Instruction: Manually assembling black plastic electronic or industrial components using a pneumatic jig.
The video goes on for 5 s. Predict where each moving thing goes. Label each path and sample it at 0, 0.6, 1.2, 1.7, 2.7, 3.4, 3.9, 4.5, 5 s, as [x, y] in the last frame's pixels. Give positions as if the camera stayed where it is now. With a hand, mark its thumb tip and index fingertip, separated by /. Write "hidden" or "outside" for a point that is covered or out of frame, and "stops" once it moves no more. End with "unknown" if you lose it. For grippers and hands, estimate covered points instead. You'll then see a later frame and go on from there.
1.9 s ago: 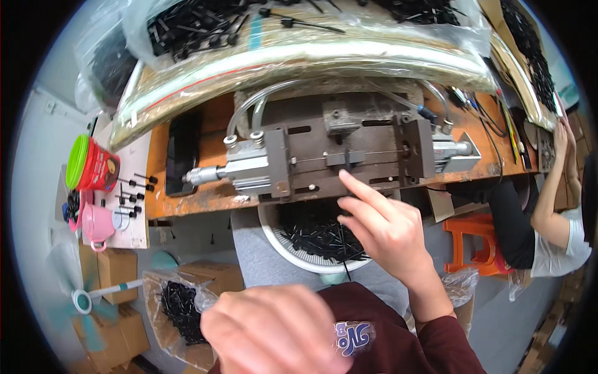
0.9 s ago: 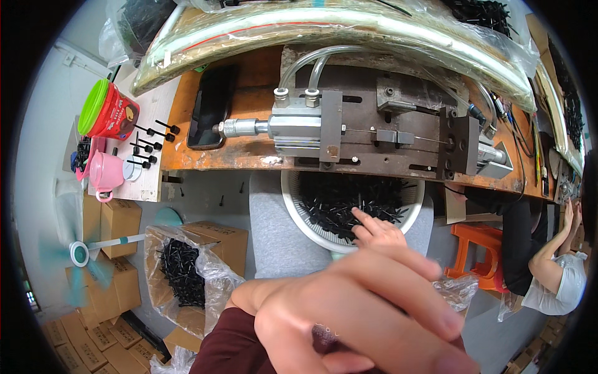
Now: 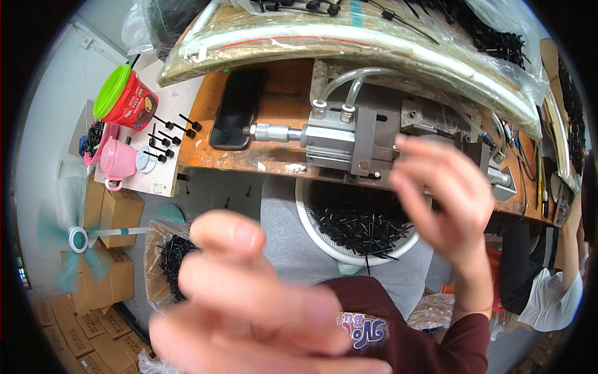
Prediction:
bunch of black plastic stems: hidden hidden hidden [420, 17] [476, 41] [470, 172] [464, 222] [458, 234] [461, 229]
black plastic stem: hidden hidden hidden hidden hidden hidden [418, 185] [422, 155] [419, 169]
left hand: [346, 339]/[316, 373] [322, 266]/[298, 264] [337, 246]/[333, 251] [347, 240]/[344, 247] [354, 238]/[368, 223] [401, 211]/[404, 153] [391, 213]/[401, 180] [414, 206]/[417, 189] [419, 253]/[432, 227]
right hand: [399, 174]/[409, 164] outside [324, 3]/outside [419, 32]/[400, 11] [471, 48]/[473, 38] [458, 163]/[445, 181] [460, 223]/[446, 229] [458, 230]/[445, 232] [462, 218]/[448, 223]

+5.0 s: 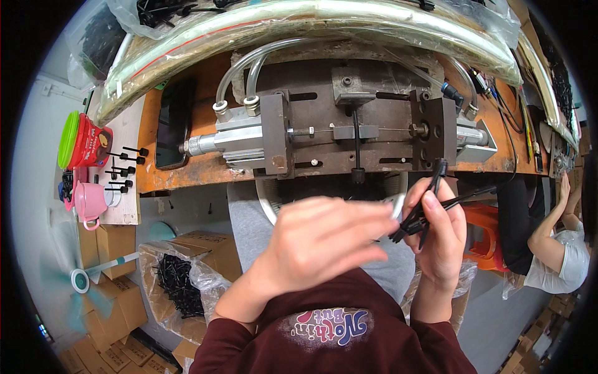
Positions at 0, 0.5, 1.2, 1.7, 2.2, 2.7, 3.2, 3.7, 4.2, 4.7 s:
bunch of black plastic stems: [426, 208] [440, 213] [408, 243] [448, 227] [453, 215] [412, 230] hidden hidden hidden hidden
black plastic stem: hidden hidden hidden hidden hidden hidden [327, 184] [358, 131] [357, 125] [365, 179]
black plastic stem: [345, 250] [345, 250] [345, 250] [345, 250] [345, 250] [345, 250] [345, 250] [364, 240] [387, 227] [387, 239]
left hand: [377, 245]/[385, 214] [354, 202]/[360, 180] [392, 273]/[401, 227] [359, 193]/[358, 175] [361, 183]/[360, 167] [371, 254]/[381, 225] [325, 224]/[327, 197] [356, 194]/[360, 174] [356, 189]/[360, 168] [366, 275]/[379, 255]
right hand: [424, 194]/[408, 202] [428, 206]/[415, 209] [404, 217]/[407, 195] [424, 213]/[431, 209] [463, 191]/[432, 221] [450, 197]/[374, 180] [329, 205]/[328, 200] [304, 208]/[298, 200] [370, 229]/[373, 224] [406, 210]/[396, 207]

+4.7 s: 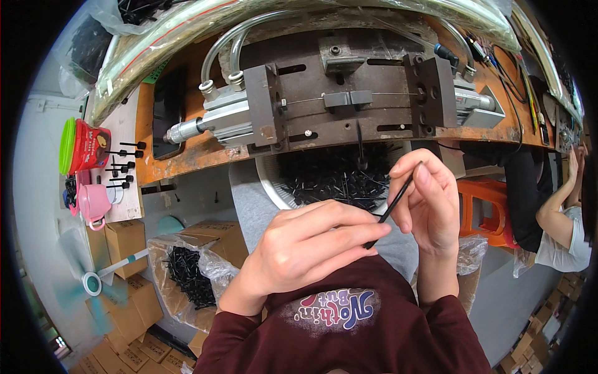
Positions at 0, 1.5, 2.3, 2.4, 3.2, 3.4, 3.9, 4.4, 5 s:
black plastic stem: [390, 209] [391, 213] [348, 96] [349, 95] [353, 186] [353, 186] hidden hidden hidden
left hand: [370, 249]/[382, 226] [364, 267]/[371, 247] [359, 161]/[355, 144] [359, 160]/[355, 143] [314, 224]/[312, 217] [317, 229]/[320, 218] [334, 230]/[337, 222] [344, 226]/[344, 212] [339, 211]/[341, 195]
right hand: [407, 177]/[397, 175] [415, 179]/[384, 192] [390, 203]/[382, 197] [389, 205]/[382, 200] [347, 207]/[352, 163] [338, 193]/[347, 149] [330, 178]/[337, 130] [375, 190]/[377, 167] outside

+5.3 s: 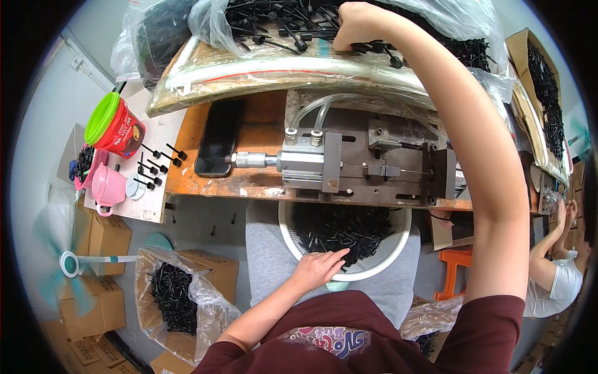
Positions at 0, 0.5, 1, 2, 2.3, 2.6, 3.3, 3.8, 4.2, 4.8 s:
bunch of black plastic stems: hidden [381, 21] [449, 19] [436, 173] [407, 232] [387, 240] [363, 222] [330, 228] [325, 224] [316, 218]
black plastic stem: hidden hidden hidden [444, 127] [401, 210] [394, 194] [420, 205] [400, 187] [385, 170] [385, 178]
left hand: [342, 263]/[348, 250] [342, 262]/[347, 250] [350, 273]/[358, 254] [403, 236]/[368, 128] [390, 261]/[396, 203] [385, 257]/[396, 225] [382, 224]/[389, 217] [340, 214]/[352, 231] [335, 215]/[349, 228] [324, 206]/[344, 214]
right hand: [346, 50]/[361, 37] [381, 45]/[386, 30] [431, 23]/[430, 15] [444, 169]/[434, 139] [404, 237]/[398, 214] [403, 230]/[398, 211] [398, 234]/[412, 213] [386, 217]/[396, 185] [376, 209]/[382, 177] [377, 219]/[386, 188]

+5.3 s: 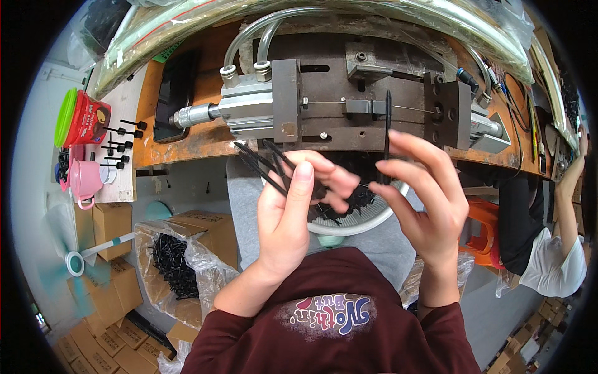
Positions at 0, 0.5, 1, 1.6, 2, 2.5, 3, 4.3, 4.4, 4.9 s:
bunch of black plastic stems: [276, 170] [267, 186] [277, 181] [275, 182] [283, 189] [270, 179] hidden hidden hidden hidden
black plastic stem: [387, 137] [370, 115] hidden hidden hidden hidden hidden hidden hidden hidden
black plastic stem: hidden hidden [387, 141] [371, 113] hidden hidden hidden hidden hidden hidden
black plastic stem: hidden hidden hidden hidden [386, 136] [368, 117] hidden hidden hidden hidden
black plastic stem: hidden hidden hidden hidden hidden hidden [269, 174] [366, 107] [366, 106] [367, 100]
bunch of black plastic stems: hidden hidden hidden hidden hidden hidden hidden outside outside [439, 47]
left hand: [303, 165]/[331, 166] [290, 171]/[317, 159] [313, 169]/[333, 152] [293, 167]/[326, 149] [301, 173]/[331, 149] [275, 165]/[306, 165] [294, 176]/[319, 133] [369, 174]/[370, 156] [370, 173]/[370, 155] [366, 167]/[367, 146]
right hand: [379, 187]/[384, 168] [369, 166]/[373, 147] [381, 192]/[386, 174] [366, 180]/[367, 157] [382, 185]/[384, 166] [371, 170]/[374, 151] [376, 180]/[383, 161] outside outside [455, 62]/[452, 27]

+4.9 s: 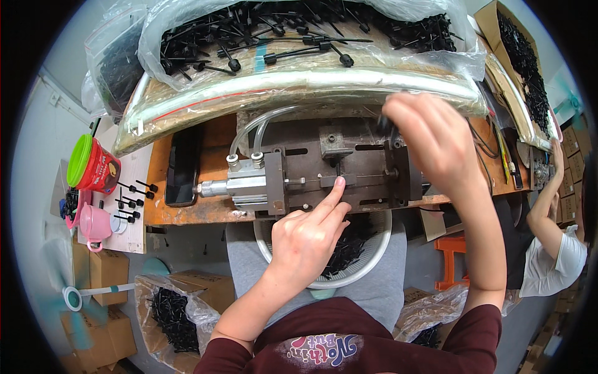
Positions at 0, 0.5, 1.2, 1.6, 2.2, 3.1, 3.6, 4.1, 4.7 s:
bunch of black plastic stems: [386, 124] [387, 160] hidden hidden hidden hidden hidden hidden hidden
black plastic stem: hidden [346, 191] [338, 182] hidden hidden hidden hidden hidden hidden
black plastic stem: hidden hidden [377, 199] [334, 173] [341, 171] hidden hidden hidden hidden
bunch of black plastic stems: hidden hidden hidden hidden [309, 52] [374, 169] [411, 194] [384, 195] [409, 214]
black plastic stem: hidden hidden hidden hidden hidden [347, 205] [339, 176] [340, 190] hidden
black plastic stem: hidden hidden hidden hidden hidden hidden hidden [372, 244] [341, 175]
left hand: [343, 226]/[342, 210] [343, 240]/[347, 218] [357, 233]/[359, 207] [339, 235]/[339, 215] [346, 226]/[344, 211] [341, 239]/[341, 203] [342, 229]/[344, 212] [365, 256]/[368, 230] [349, 230]/[349, 208]
right hand: [401, 132]/[393, 106] [394, 198]/[383, 176] [377, 181]/[382, 194] [314, 47]/[339, 22] [328, 58]/[329, 47] [380, 201]/[372, 168] [409, 206]/[401, 187] [381, 227]/[378, 202] [406, 204]/[410, 203]

